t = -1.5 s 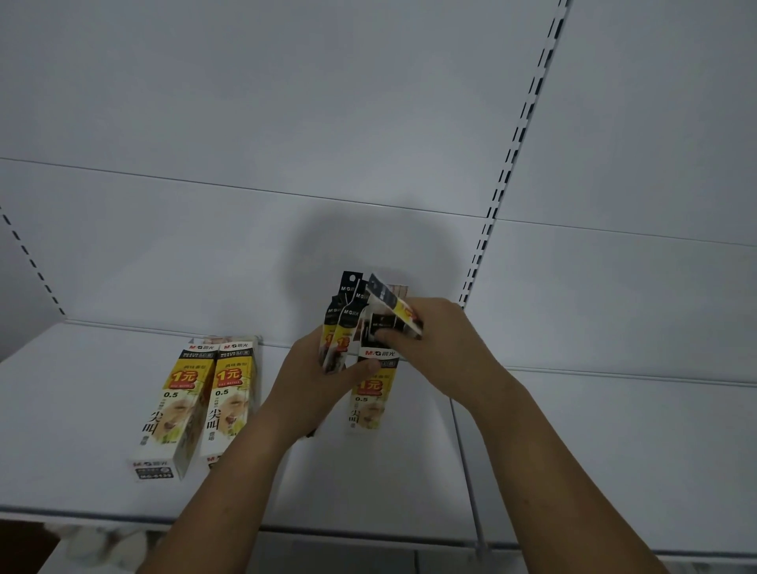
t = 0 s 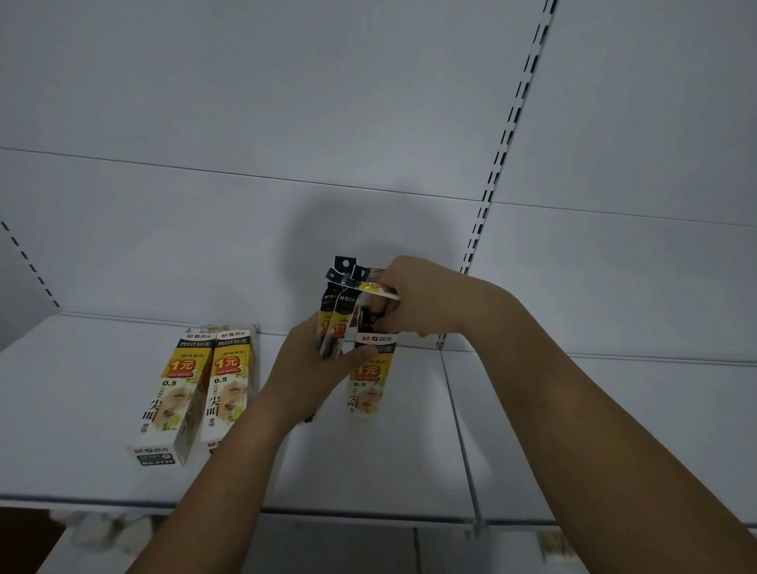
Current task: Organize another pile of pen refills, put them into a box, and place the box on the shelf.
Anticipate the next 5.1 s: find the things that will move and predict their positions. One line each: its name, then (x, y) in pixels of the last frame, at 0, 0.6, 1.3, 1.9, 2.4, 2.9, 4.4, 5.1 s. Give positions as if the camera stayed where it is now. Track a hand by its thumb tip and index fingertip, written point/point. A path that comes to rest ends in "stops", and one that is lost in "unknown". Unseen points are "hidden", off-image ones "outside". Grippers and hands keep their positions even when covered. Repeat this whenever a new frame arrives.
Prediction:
single packaged pen refill: (367, 286) (391, 256) (364, 288) (389, 283) (431, 237) (393, 281) hidden hidden
right hand: (379, 322)/(385, 321) (386, 297)/(379, 288) (388, 309)/(383, 318) (379, 301)/(379, 315) (431, 236)/(418, 234) (387, 291)/(384, 297) (354, 351)/(380, 335) (367, 351)/(369, 329)

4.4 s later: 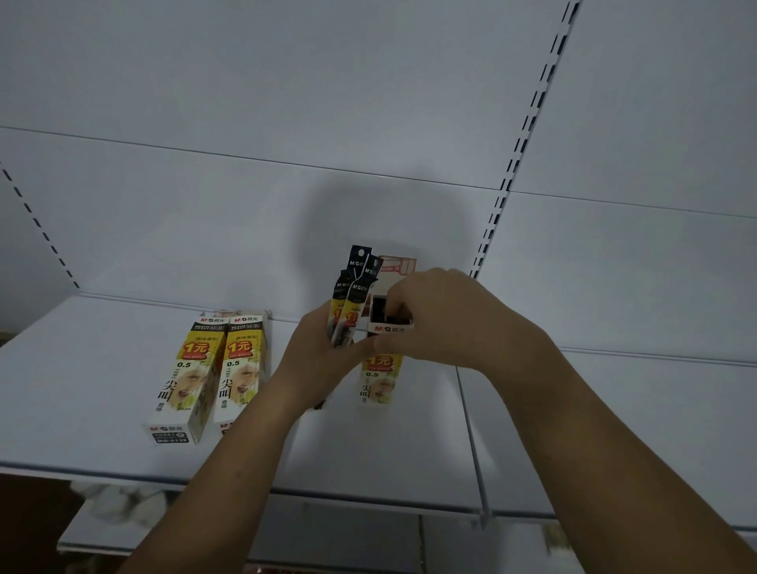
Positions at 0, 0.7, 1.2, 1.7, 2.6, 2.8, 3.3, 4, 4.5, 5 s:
yellow and white refill box: (382, 365) (386, 366) (387, 362) (388, 350) (418, 393) (362, 379) stops
yellow and white refill box: (240, 370) (240, 370) (240, 370) (240, 370) (240, 370) (240, 370) (240, 370) (247, 353) (268, 319) (299, 345)
bunch of packaged pen refills: (350, 303) (349, 304) (347, 305) (339, 309) (302, 327) (242, 339) (136, 325) (164, 294) (208, 289) (257, 316)
left hand: (381, 337)/(382, 315) (382, 333)/(378, 307) (381, 337)/(376, 313) (376, 334)/(371, 300) (322, 327)/(337, 326) (270, 339)/(272, 363) (165, 325)/(175, 332) (189, 304)/(198, 306) (266, 308)/(257, 277) (293, 350)/(298, 351)
right hand: (365, 339)/(392, 324) (378, 339)/(381, 317) (378, 339)/(384, 319) (381, 361)/(399, 313) (406, 362)/(407, 339) (354, 364)/(356, 339) (233, 351)/(244, 322) (235, 359)/(259, 323) (248, 357)/(296, 285) (271, 332)/(275, 309)

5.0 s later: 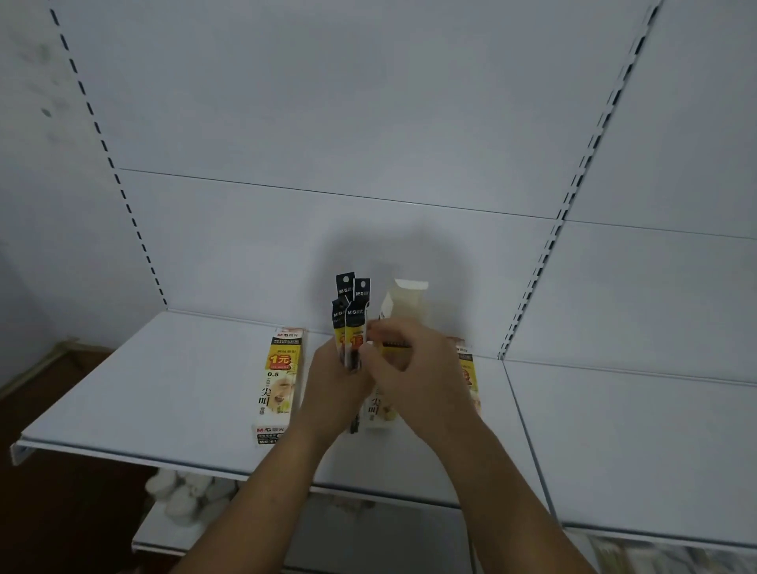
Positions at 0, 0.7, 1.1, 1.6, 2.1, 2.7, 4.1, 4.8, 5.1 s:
yellow and white refill box: (390, 355) (397, 318) (374, 402) (381, 379) (383, 368) (381, 372) (376, 400) (385, 370) (382, 372)
bunch of packaged pen refills: (350, 329) (348, 333) (356, 329) (381, 304) (453, 254) (454, 261) hidden hidden hidden
pair of packaged pen refills: hidden hidden hidden (353, 314) (351, 327) (349, 327) (367, 313) (451, 260) (410, 281)
left hand: (378, 360)/(389, 360) (367, 358)/(381, 357) (365, 361)/(371, 367) (377, 351)/(376, 345) (377, 351)/(376, 327) (374, 356)/(372, 324) (376, 363)/(382, 357) (380, 358)/(377, 324) (379, 357)/(378, 322)
right hand: (367, 343)/(369, 323) (343, 349)/(357, 324) (352, 335)/(363, 320) (386, 292)/(390, 286) (461, 246)/(461, 241) (460, 255)/(461, 250) (357, 329)/(368, 337) (460, 262)/(449, 255) (411, 285)/(405, 280)

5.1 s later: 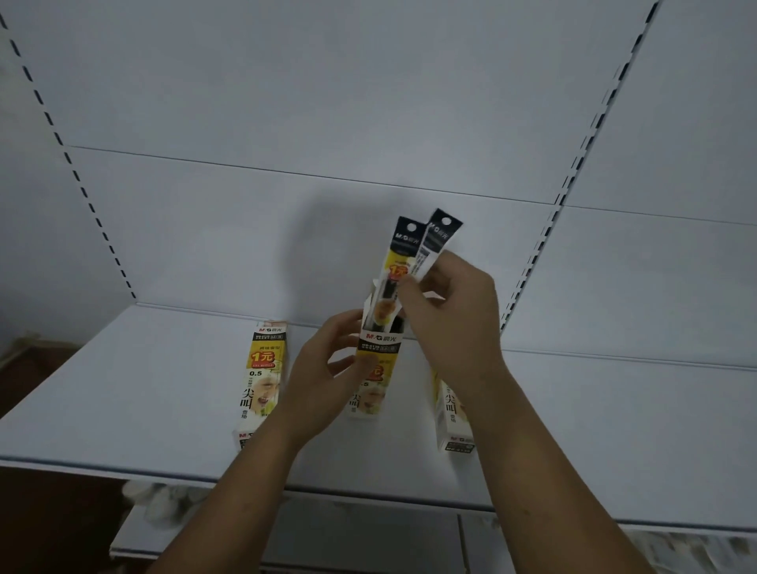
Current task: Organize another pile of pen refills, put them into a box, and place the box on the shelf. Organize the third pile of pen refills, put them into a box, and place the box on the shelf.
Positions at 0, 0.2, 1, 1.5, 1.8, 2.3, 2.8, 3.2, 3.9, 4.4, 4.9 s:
yellow and white refill box: (375, 370) (375, 370) (375, 370) (377, 397) (377, 397) (377, 397) hidden hidden hidden hidden hidden
pair of packaged pen refills: (405, 272) (386, 285) hidden hidden hidden hidden hidden hidden hidden hidden hidden
left hand: (370, 353)/(369, 315) (372, 347)/(366, 311) (367, 333)/(366, 312) (384, 331)/(376, 303) (453, 333)/(439, 305) (740, 449)/(731, 399) outside outside outside outside outside
right hand: (406, 276)/(399, 271) (389, 296)/(385, 273) (409, 300)/(401, 294) (432, 335)/(430, 322) (475, 351)/(479, 329) (756, 471)/outside outside outside outside outside outside

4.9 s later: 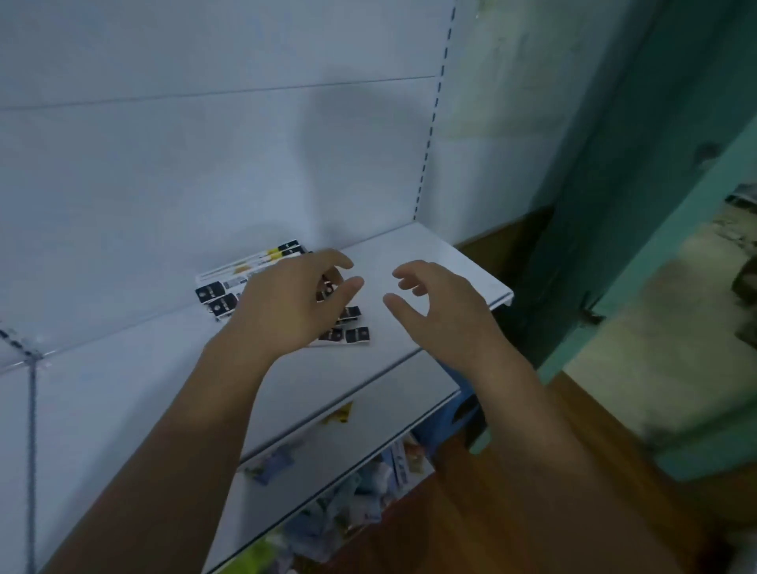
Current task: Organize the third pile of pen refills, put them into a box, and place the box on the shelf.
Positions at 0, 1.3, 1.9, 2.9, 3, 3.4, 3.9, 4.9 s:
bunch of packaged pen refills: (331, 335) (324, 330) (318, 327) (227, 303) (225, 301) (266, 313) (238, 313) (201, 323)
left hand: (359, 276)/(354, 264) (331, 341)/(308, 303) (317, 330)/(301, 327) (243, 289)/(248, 296) (244, 290)/(247, 297) (286, 283)/(301, 291) (244, 286)/(262, 297) (209, 288)/(217, 308)
right hand: (387, 294)/(393, 272) (325, 296)/(313, 278) (336, 295)/(326, 286) (330, 320)/(324, 317) (331, 320)/(322, 312) (288, 296)/(280, 274) (309, 298)/(302, 281) (321, 311)/(308, 317)

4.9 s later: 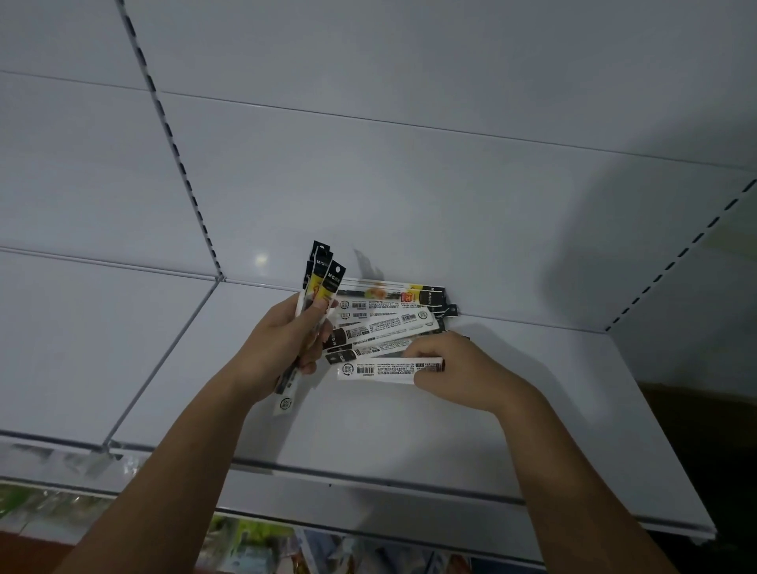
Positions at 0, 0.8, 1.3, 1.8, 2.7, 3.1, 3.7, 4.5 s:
bunch of packaged pen refills: (307, 322) (334, 333) (346, 340) (326, 337) (293, 323) (299, 322) (309, 327) (302, 330)
small bunch of packaged pen refills: hidden hidden hidden (389, 365) (370, 369) (376, 367) (412, 351) (413, 349)
left hand: (327, 297)/(329, 315) (359, 340)/(368, 342) (370, 348)/(382, 328) (347, 318)/(342, 346) (307, 302)/(324, 303) (318, 303)/(328, 311) (326, 309)/(339, 312) (319, 304)/(335, 296)
right hand: (418, 374)/(400, 372) (399, 340)/(410, 292) (383, 338)/(382, 305) (377, 319)/(378, 301) (373, 378)/(374, 353) (378, 371)/(387, 374) (405, 355)/(399, 344) (382, 315)/(399, 333)

